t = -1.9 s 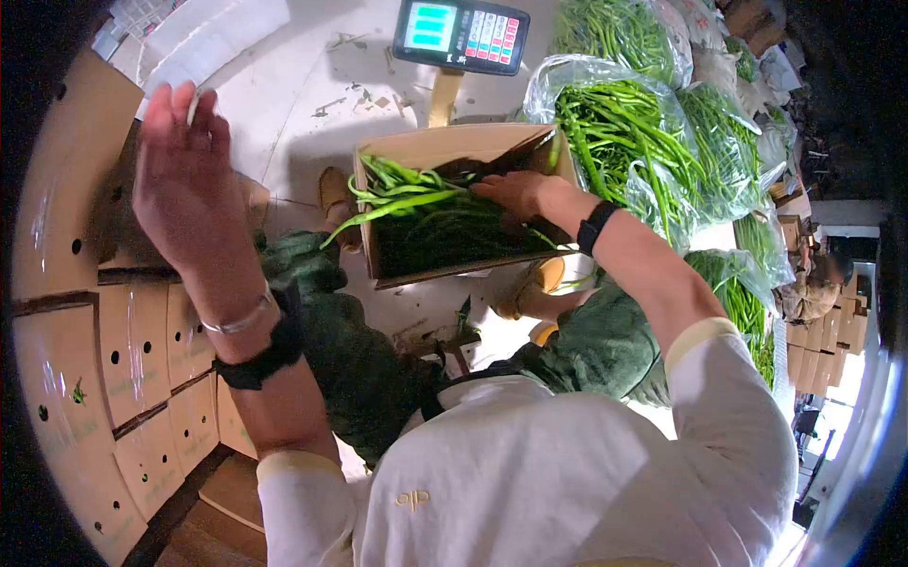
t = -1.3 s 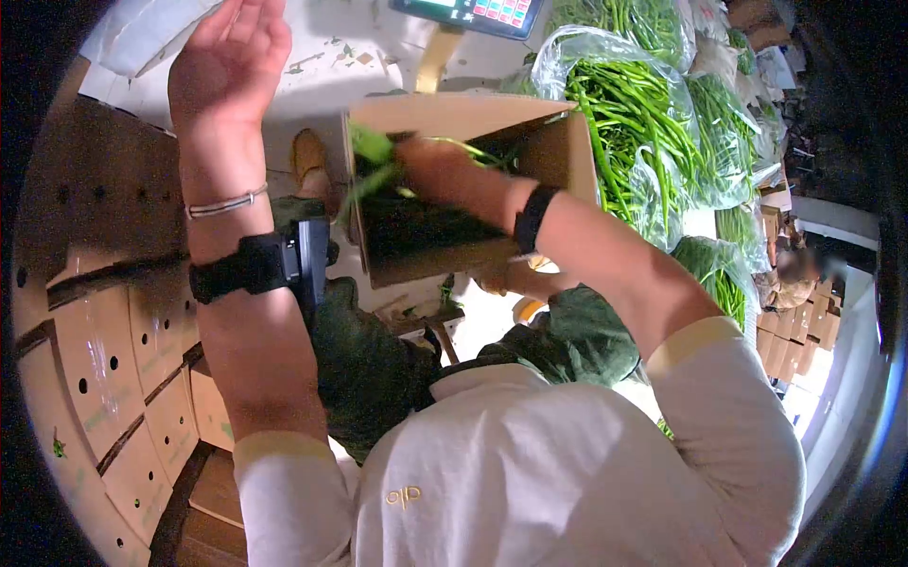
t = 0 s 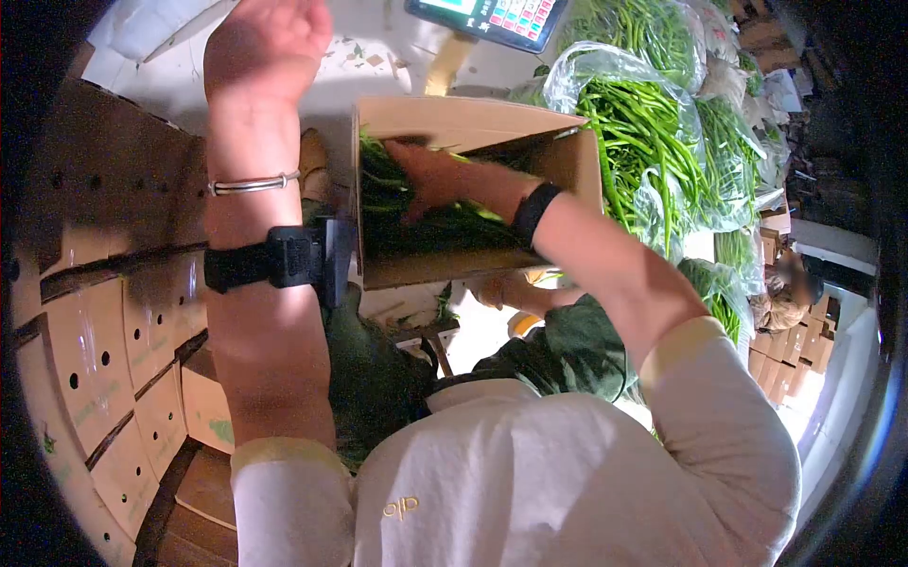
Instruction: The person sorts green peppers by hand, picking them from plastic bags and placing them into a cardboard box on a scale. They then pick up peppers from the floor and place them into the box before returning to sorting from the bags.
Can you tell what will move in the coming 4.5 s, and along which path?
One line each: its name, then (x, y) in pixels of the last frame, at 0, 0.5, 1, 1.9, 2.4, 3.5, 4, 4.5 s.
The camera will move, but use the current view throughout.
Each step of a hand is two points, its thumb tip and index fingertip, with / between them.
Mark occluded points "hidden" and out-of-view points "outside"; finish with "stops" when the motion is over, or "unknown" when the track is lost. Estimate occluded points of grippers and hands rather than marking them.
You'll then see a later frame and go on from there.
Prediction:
left hand: outside outside outside outside (269, 22)/outside (717, 337)/(716, 327) (707, 308)/(702, 299) (707, 310)/(701, 302)
right hand: (406, 207)/(392, 159) (427, 210)/(403, 178) (502, 206)/(486, 181) (482, 204)/(460, 154) (452, 206)/(409, 206) (725, 307)/(728, 302) (698, 326)/(725, 301) (699, 323)/(716, 313)

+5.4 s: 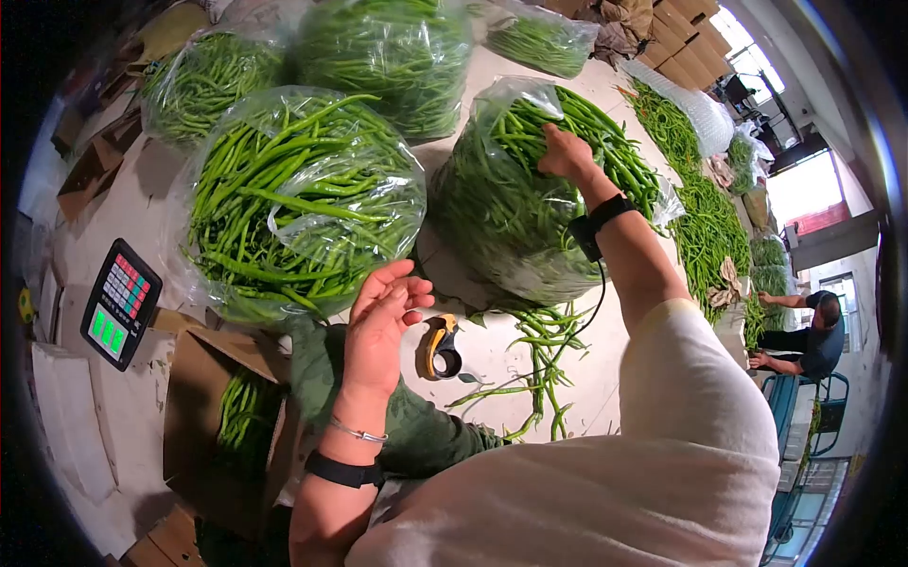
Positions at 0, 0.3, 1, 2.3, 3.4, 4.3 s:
large handful of green peppers: (546, 139) (542, 106) (596, 125) (731, 160) (216, 481) (192, 501)
left hand: (397, 288)/(406, 266) (407, 289)/(416, 268) (403, 289)/(412, 268) (338, 406)/(357, 347) unknown
right hand: (546, 162)/(551, 136) (552, 125)/(558, 99) (583, 121)/(587, 97) (736, 198)/(727, 143) (219, 476)/(188, 463) (228, 376)/(214, 368)

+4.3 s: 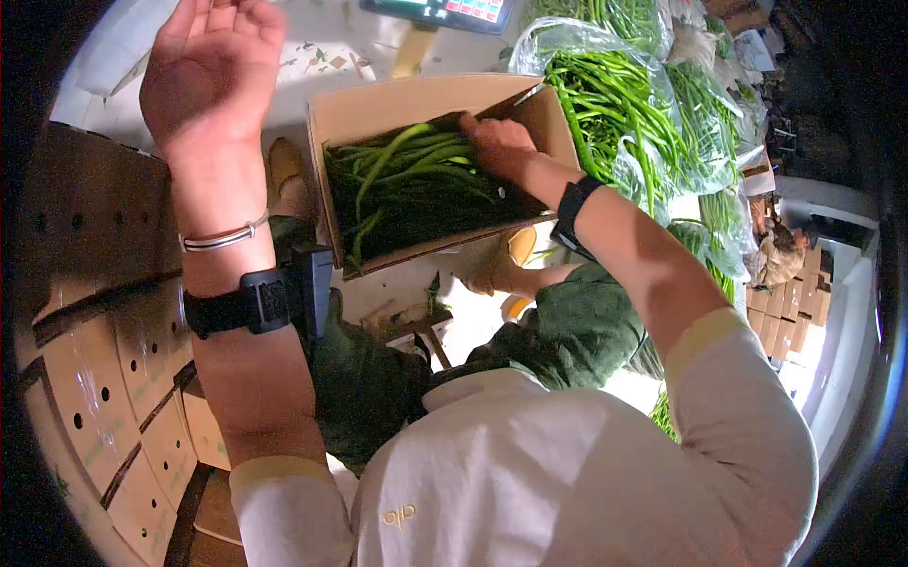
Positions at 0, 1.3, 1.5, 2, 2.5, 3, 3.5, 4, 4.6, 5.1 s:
small bunch of green peppers: hidden hidden hidden hidden (503, 127) (450, 144) (357, 211) (501, 88) hidden hidden
left hand: (182, 13)/outside (190, 7)/outside (183, 17)/outside (177, 17)/(179, 6) (189, 23)/outside (206, 2)/outside (187, 8)/outside (200, 3)/outside (195, 1)/outside outside
right hand: (482, 150)/(469, 128) (460, 168)/(457, 159) (467, 191)/(467, 183) (369, 240)/(361, 237) (480, 143)/(463, 141) (429, 189)/(417, 179) (393, 229)/(378, 224) (466, 143)/(458, 128) (429, 170)/(410, 153) (447, 168)/(432, 162)

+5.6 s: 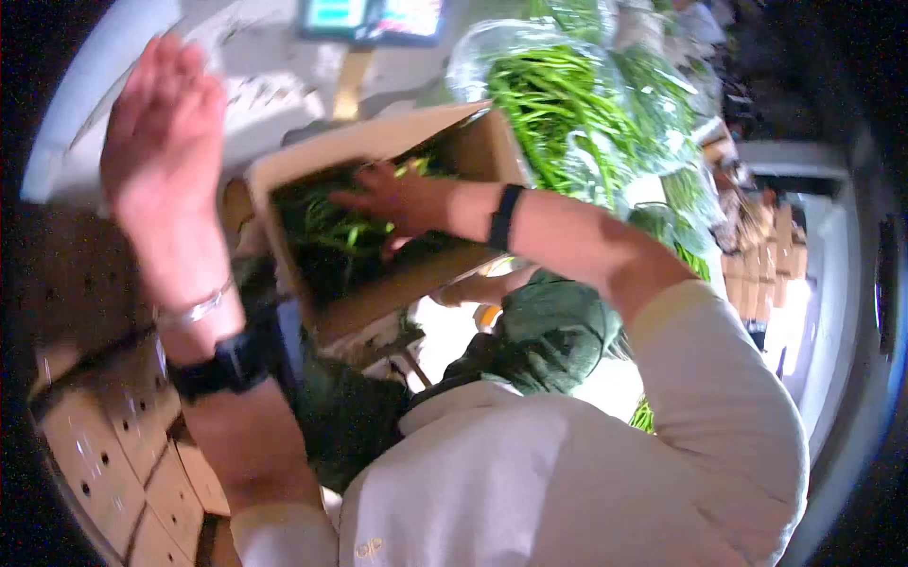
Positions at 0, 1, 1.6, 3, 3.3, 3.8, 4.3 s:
pair of long green peppers: hidden hidden hidden (540, 260) (634, 301) (721, 339) (464, 171)
left hand: (131, 99)/(154, 49) (295, 84)/(331, 74) (651, 293)/(649, 279) (674, 277)/(660, 263) (668, 280)/(663, 267) (716, 315)/(714, 267) (455, 199)/(460, 178)
right hand: (393, 244)/(339, 193) (663, 330)/(666, 318) (499, 399)/(498, 398) (535, 273)/(537, 271) (621, 329)/(618, 321) (634, 417)/(658, 381) (607, 362)/(605, 352)

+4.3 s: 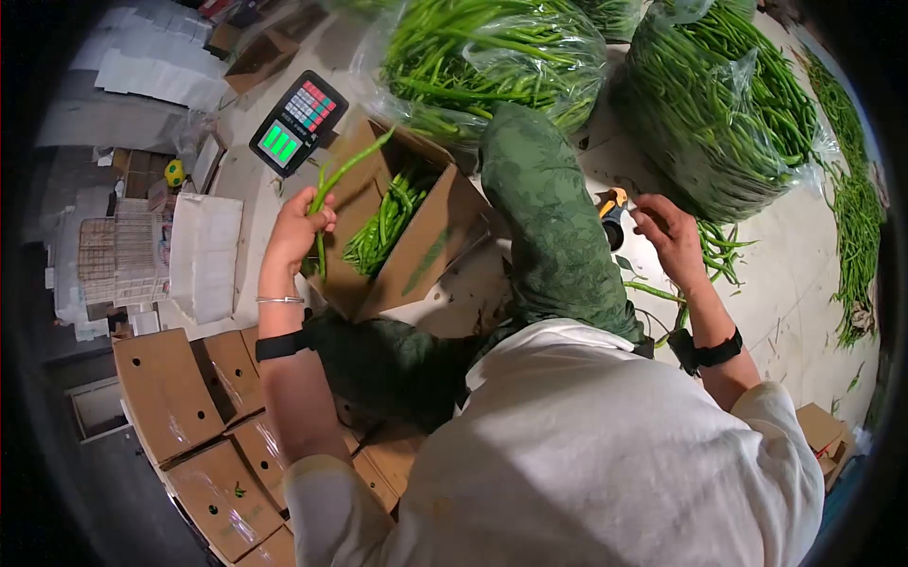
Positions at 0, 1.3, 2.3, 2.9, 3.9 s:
slender green pepper: hidden hidden hidden (686, 234) (718, 254)
left hand: (330, 211)/(331, 197) (408, 203)/(407, 177) (608, 99)/(599, 86) (624, 118)/(621, 106) (606, 116)/(597, 110)
right hand: (639, 217)/(637, 207) (645, 278)/(646, 278) (670, 240)/(671, 231) (681, 249)/(690, 250) (690, 267)/(696, 273)

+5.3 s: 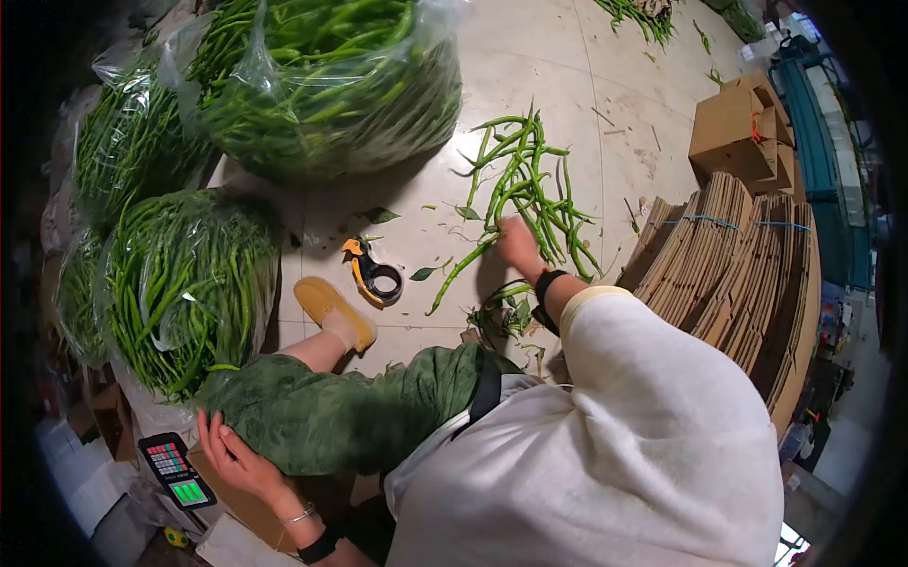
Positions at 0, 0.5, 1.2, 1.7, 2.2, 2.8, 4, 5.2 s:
long wrinkled green pepper: (460, 266) (443, 223) stops
curved green pepper: (502, 120) (502, 120) (492, 119) (448, 212) (313, 313) (286, 331) (302, 333) (307, 364)
thin green pepper: hidden hidden hidden hidden hidden hidden (533, 177) (529, 214)
left hand: (220, 428)/(215, 414) (208, 367)/(208, 355) (205, 335)/(208, 329) (253, 321)/(249, 294) (296, 324)/(321, 311) (279, 344)/(292, 322) (285, 337)/(294, 321) (285, 358)/(293, 344)
right hand: (500, 243)/(501, 231) (471, 216)/(472, 208) (457, 156)/(470, 163) (455, 232)/(452, 226) (400, 370)/(378, 374) (462, 261)/(463, 244) (520, 203)/(526, 194) (520, 229)/(512, 227)

